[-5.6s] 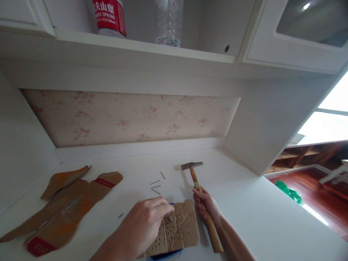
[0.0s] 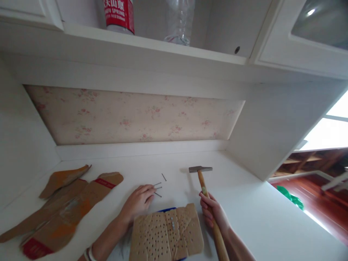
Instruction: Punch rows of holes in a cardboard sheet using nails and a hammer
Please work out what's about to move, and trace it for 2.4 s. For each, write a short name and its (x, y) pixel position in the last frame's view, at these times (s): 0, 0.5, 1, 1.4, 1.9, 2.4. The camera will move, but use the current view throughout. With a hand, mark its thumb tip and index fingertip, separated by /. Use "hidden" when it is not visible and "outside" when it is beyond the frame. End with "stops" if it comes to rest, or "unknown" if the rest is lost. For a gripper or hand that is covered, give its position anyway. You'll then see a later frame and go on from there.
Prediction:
thin metal nail: (158, 194) (156, 199) (154, 183) (174, 224) hidden hidden
left hand: (152, 196)/(158, 193) (154, 196)/(155, 201) (153, 186)/(159, 183) (175, 222)/(174, 223) (175, 223)/(173, 229) (175, 229)/(176, 229)

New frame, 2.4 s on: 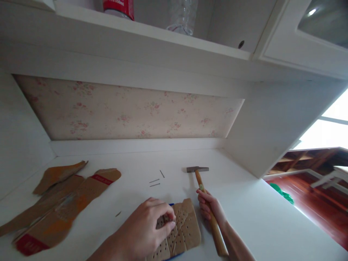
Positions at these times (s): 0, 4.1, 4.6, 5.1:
wooden-handled hammer: (204, 196) hidden hidden (220, 196)
perforated cardboard sheet: (171, 236) (163, 238) (164, 238) (167, 236)
left hand: (173, 224)/(173, 224) (176, 255)/(179, 203) (177, 255)/(180, 205) (179, 252)/(181, 217)

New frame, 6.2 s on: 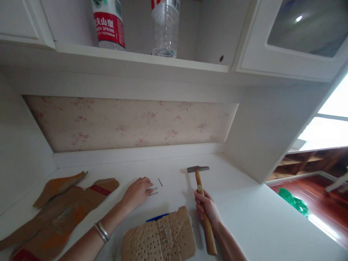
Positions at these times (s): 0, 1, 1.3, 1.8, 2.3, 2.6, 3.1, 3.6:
left hand: (151, 190)/(153, 191) (154, 193)/(153, 192) (151, 192)/(156, 192) (144, 190)/(153, 190) (152, 216)/(152, 219) (162, 235)/(164, 234) (166, 240)/(169, 243) (169, 243)/(172, 247)

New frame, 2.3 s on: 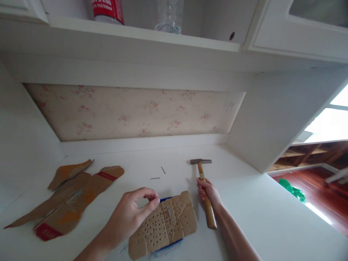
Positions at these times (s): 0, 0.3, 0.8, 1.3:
left hand: (157, 198)/(157, 200) (167, 214)/(168, 213) (170, 218)/(173, 221) (173, 221)/(175, 224)

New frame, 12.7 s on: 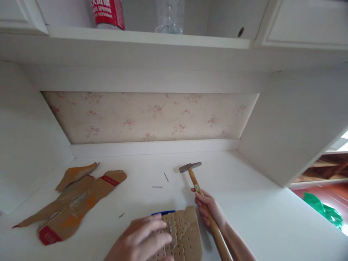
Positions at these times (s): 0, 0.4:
left hand: (161, 230)/(162, 227) (160, 187)/(152, 190)

